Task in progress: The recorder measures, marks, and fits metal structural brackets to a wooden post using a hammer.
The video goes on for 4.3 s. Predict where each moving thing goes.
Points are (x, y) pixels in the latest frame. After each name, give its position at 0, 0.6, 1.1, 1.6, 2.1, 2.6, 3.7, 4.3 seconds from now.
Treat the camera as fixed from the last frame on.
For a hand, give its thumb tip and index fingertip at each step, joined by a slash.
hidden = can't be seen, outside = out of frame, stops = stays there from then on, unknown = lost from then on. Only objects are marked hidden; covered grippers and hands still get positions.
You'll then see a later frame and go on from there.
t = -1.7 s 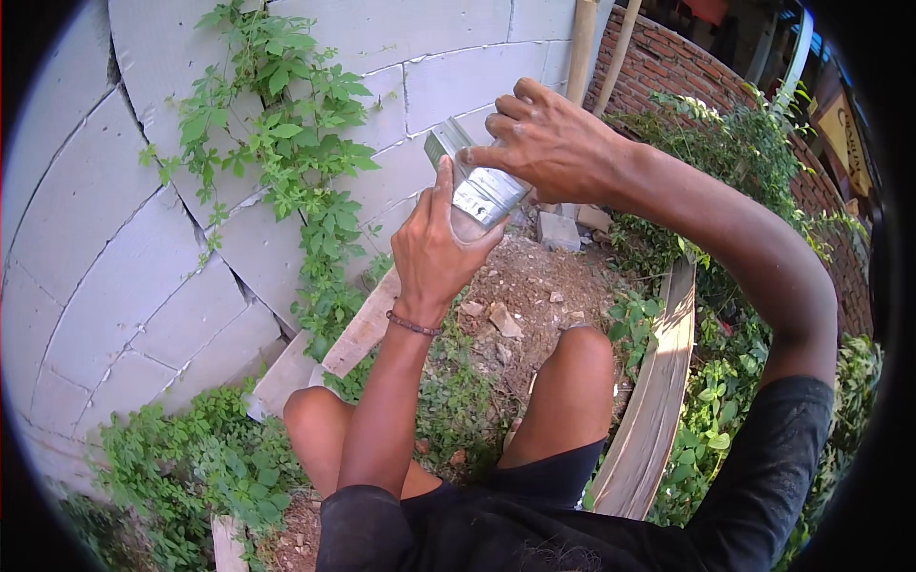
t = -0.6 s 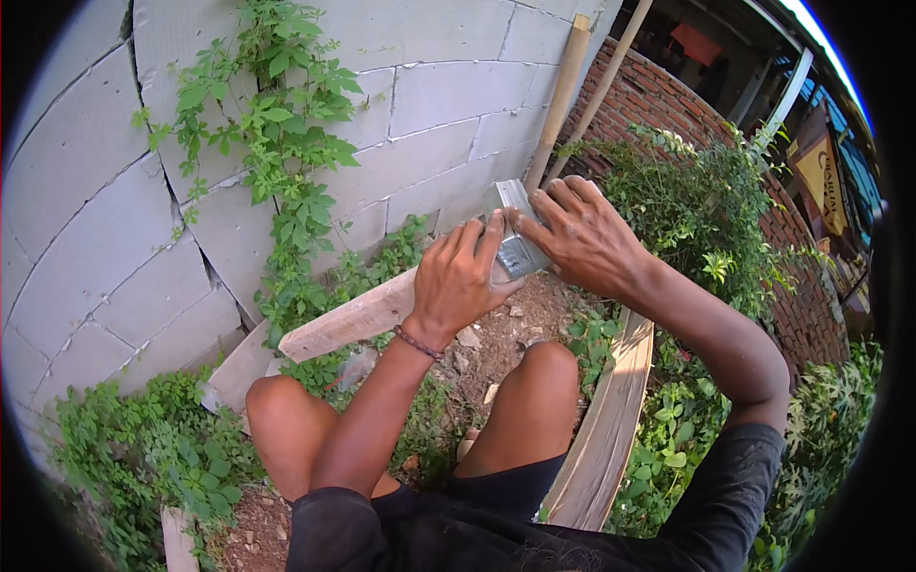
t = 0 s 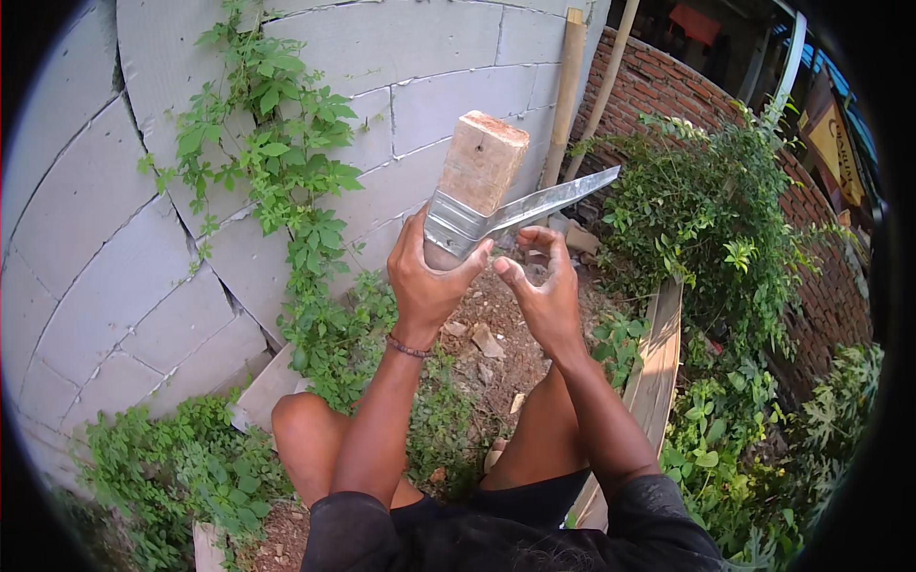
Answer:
wooden post: (451, 255) (443, 285) (427, 280) (433, 280) (446, 284) (456, 261) (487, 283) (485, 287)
bent galvanized metal bracket: (522, 210) (527, 196) (497, 172) (529, 208) (533, 200) (551, 219) (562, 262) (551, 256)
left hand: (486, 244)/(443, 205) (443, 234)/(421, 205) (415, 227)/(402, 198) (430, 245)/(422, 198) (457, 245)/(418, 208) (506, 265)/(443, 224) (541, 277)/(498, 230) (525, 265)/(484, 243)
right hand: (492, 261)/(526, 236) (462, 214)/(447, 208) (433, 203)/(424, 192) (450, 232)/(455, 195) (474, 235)/(450, 215) (522, 252)/(472, 233) (557, 279)/(560, 253) (539, 269)/(535, 234)

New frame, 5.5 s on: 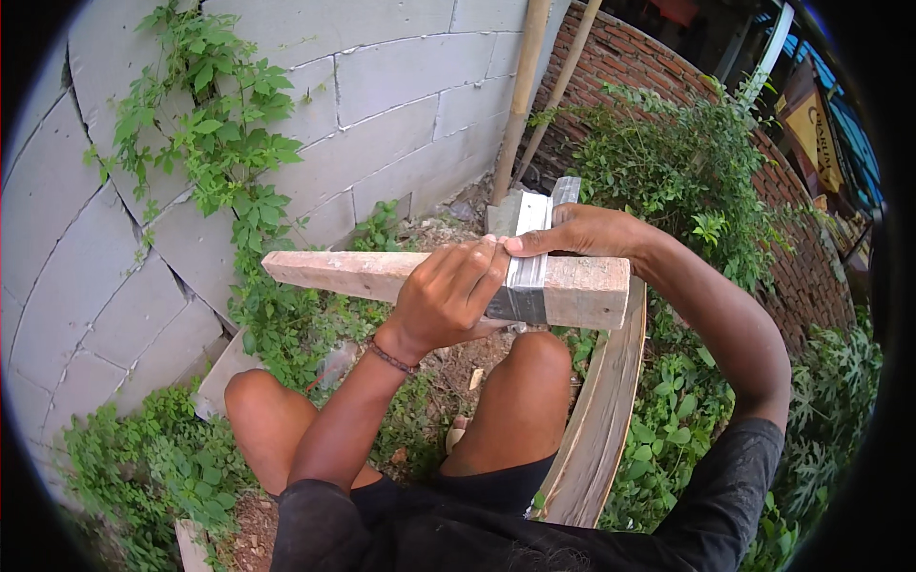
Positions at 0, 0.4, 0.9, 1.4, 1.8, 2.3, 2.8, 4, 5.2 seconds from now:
wooden post: (415, 277) (405, 283) (416, 247) (394, 268) (405, 277) (411, 274) (392, 263) (394, 271) (388, 266)
bent galvanized metal bracket: (531, 250) (527, 248) (500, 220) (466, 197) (473, 202) (475, 202) (457, 192) stops
left hand: (510, 305)/(503, 246) (509, 309)/(503, 244) (474, 238)/(429, 189) (431, 212)/(394, 189) (431, 210)/(405, 197) (431, 210)/(404, 204) (393, 194)/(392, 190) (409, 202)/(391, 202) (391, 202)/(385, 195)
right hand: (505, 245)/(516, 264) (506, 241)/(508, 253) (517, 179)/(500, 187) (443, 220)/(446, 180) (448, 217)/(443, 186) (446, 218)/(445, 183) (427, 203)/(429, 173) (429, 206)/(436, 182) (420, 200)/(422, 182)

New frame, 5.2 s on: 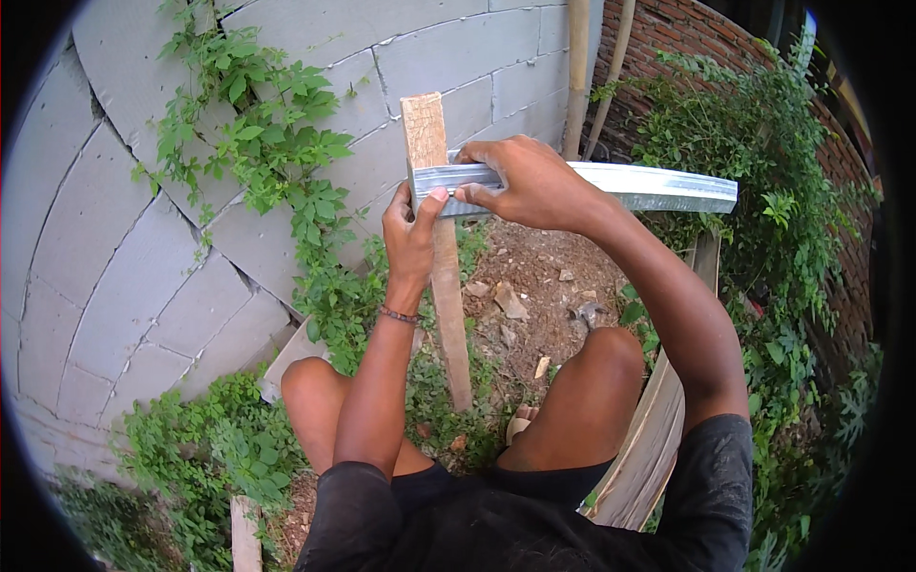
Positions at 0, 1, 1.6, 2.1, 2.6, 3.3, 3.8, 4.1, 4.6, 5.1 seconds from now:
wooden post: (444, 255) (456, 260) (455, 263) (457, 264) (457, 264) (461, 256) (485, 256) (505, 255) (515, 272) (516, 271)
bent galvanized metal bracket: (508, 182) (518, 199) (519, 203) (524, 203) (525, 205) (516, 181) (570, 122) (581, 180) (576, 220) (581, 220)
left hand: (441, 190)/(439, 182) (446, 195)/(438, 177) (465, 193)/(443, 178) (467, 196)/(438, 183) (470, 195)/(440, 182) (477, 212)/(373, 167) (505, 251)/(480, 205) (527, 253)/(510, 208) (535, 282)/(506, 233) (541, 272)/(485, 210)
right hand: (469, 186)/(472, 167) (470, 177)/(473, 171) (474, 185)/(486, 178) (474, 184)/(488, 178) (479, 184)/(492, 179) (484, 168)/(495, 159) (559, 83)/(569, 87) (559, 159)/(557, 140) (566, 214)/(558, 196) (565, 211)/(559, 196)

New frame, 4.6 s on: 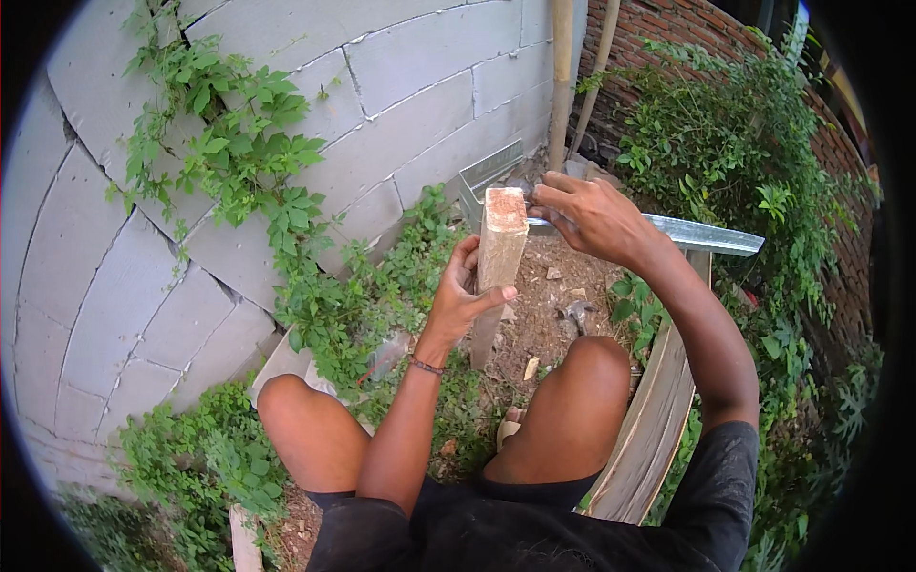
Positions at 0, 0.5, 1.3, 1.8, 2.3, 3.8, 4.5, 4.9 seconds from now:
wooden post: (495, 277) (495, 278) (488, 280) (487, 280) (489, 281) (489, 285) (508, 314) (477, 263)
bent galvanized metal bracket: (558, 222) (563, 222) (542, 220) (549, 216) (551, 219) (559, 240) (549, 260) (562, 197)
left hand: (516, 288)/(486, 236) (521, 279)/(461, 213) (510, 280)/(451, 208) (511, 277)/(447, 213) (518, 288)/(467, 208) (520, 311)/(469, 235) (552, 340)/(519, 284) (543, 281)/(514, 255)
right hand: (547, 215)/(538, 197) (546, 213)/(539, 196) (536, 209)/(534, 193) (524, 238)/(523, 182) (532, 255)/(509, 201) (543, 248)/(511, 240) (593, 262)/(533, 258) (612, 158)/(584, 160)

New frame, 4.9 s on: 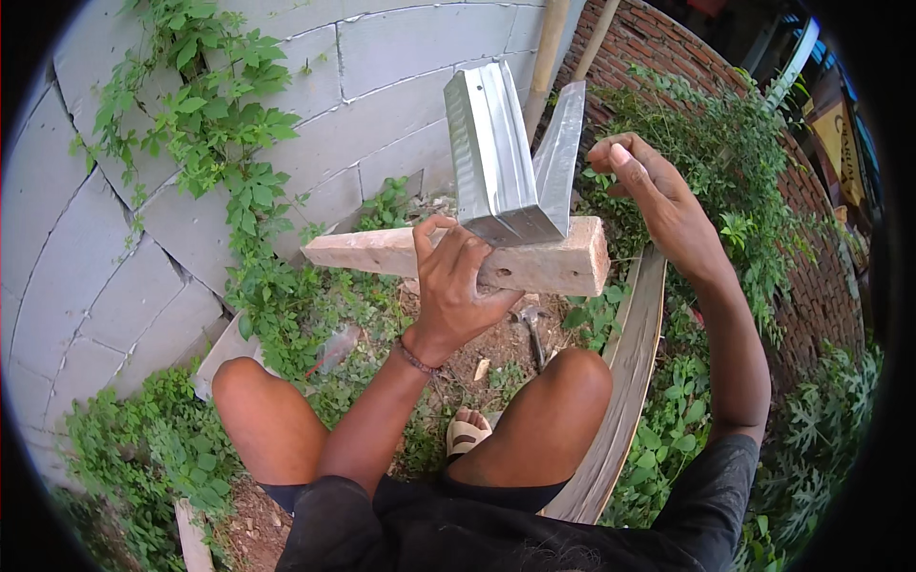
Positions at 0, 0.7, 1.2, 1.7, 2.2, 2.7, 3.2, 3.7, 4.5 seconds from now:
wooden post: (451, 257) (418, 339) (421, 360) (419, 365) (421, 363) (422, 358) (425, 335) (435, 307) (468, 336)
bent galvanized metal bracket: (544, 200) (477, 276) (491, 306) (506, 313) (511, 318) (506, 315) (496, 269) (544, 166) (566, 237)
left hand: (516, 281)/(492, 252) (455, 356)/(460, 349) (472, 363)/(491, 347) (481, 361)/(492, 338) (482, 368)/(488, 351) (484, 365)/(487, 348) (482, 335)/(483, 308) (485, 313)/(476, 278) (494, 287)/(417, 239)
right hand: (607, 168)/(574, 167) (494, 340)/(487, 326) (505, 357)/(509, 345) (510, 362)/(514, 346) (507, 366)/(516, 346) (511, 352)/(514, 346) (524, 300)/(519, 292) (565, 157)/(551, 155) (464, 226)/(470, 214)

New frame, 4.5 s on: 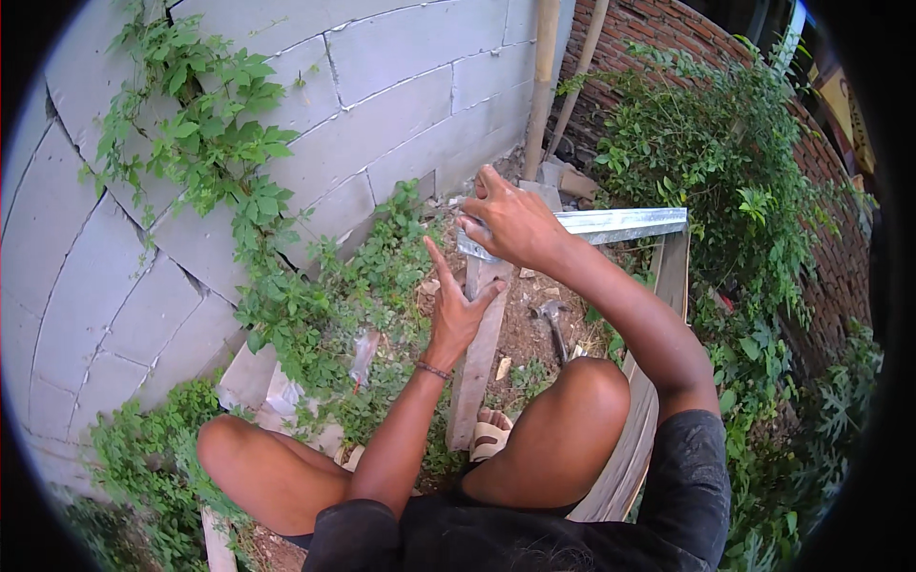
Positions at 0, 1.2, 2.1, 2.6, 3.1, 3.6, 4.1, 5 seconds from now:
wooden post: (479, 336) (485, 337) (486, 339) (485, 343) (463, 323) (407, 274) (400, 280) (376, 290)
bent galvanized metal bracket: (572, 226) (532, 257) (543, 267) (521, 275) (465, 249) (403, 159) (367, 141) (376, 309)
left hand: (504, 284)/(422, 240) (460, 276)/(451, 258) (472, 257)/(511, 261) (482, 286)/(515, 285) (437, 253)/(482, 248) (382, 166)/(419, 185) (348, 140)/(401, 166) (366, 338)/(386, 294)
right hand: (465, 223)/(472, 211) (498, 253)/(518, 219) (506, 271)/(530, 236) (513, 296)/(525, 239) (465, 242)/(496, 202) (406, 182)/(441, 143) (377, 143)/(399, 98) (380, 314)/(399, 257)

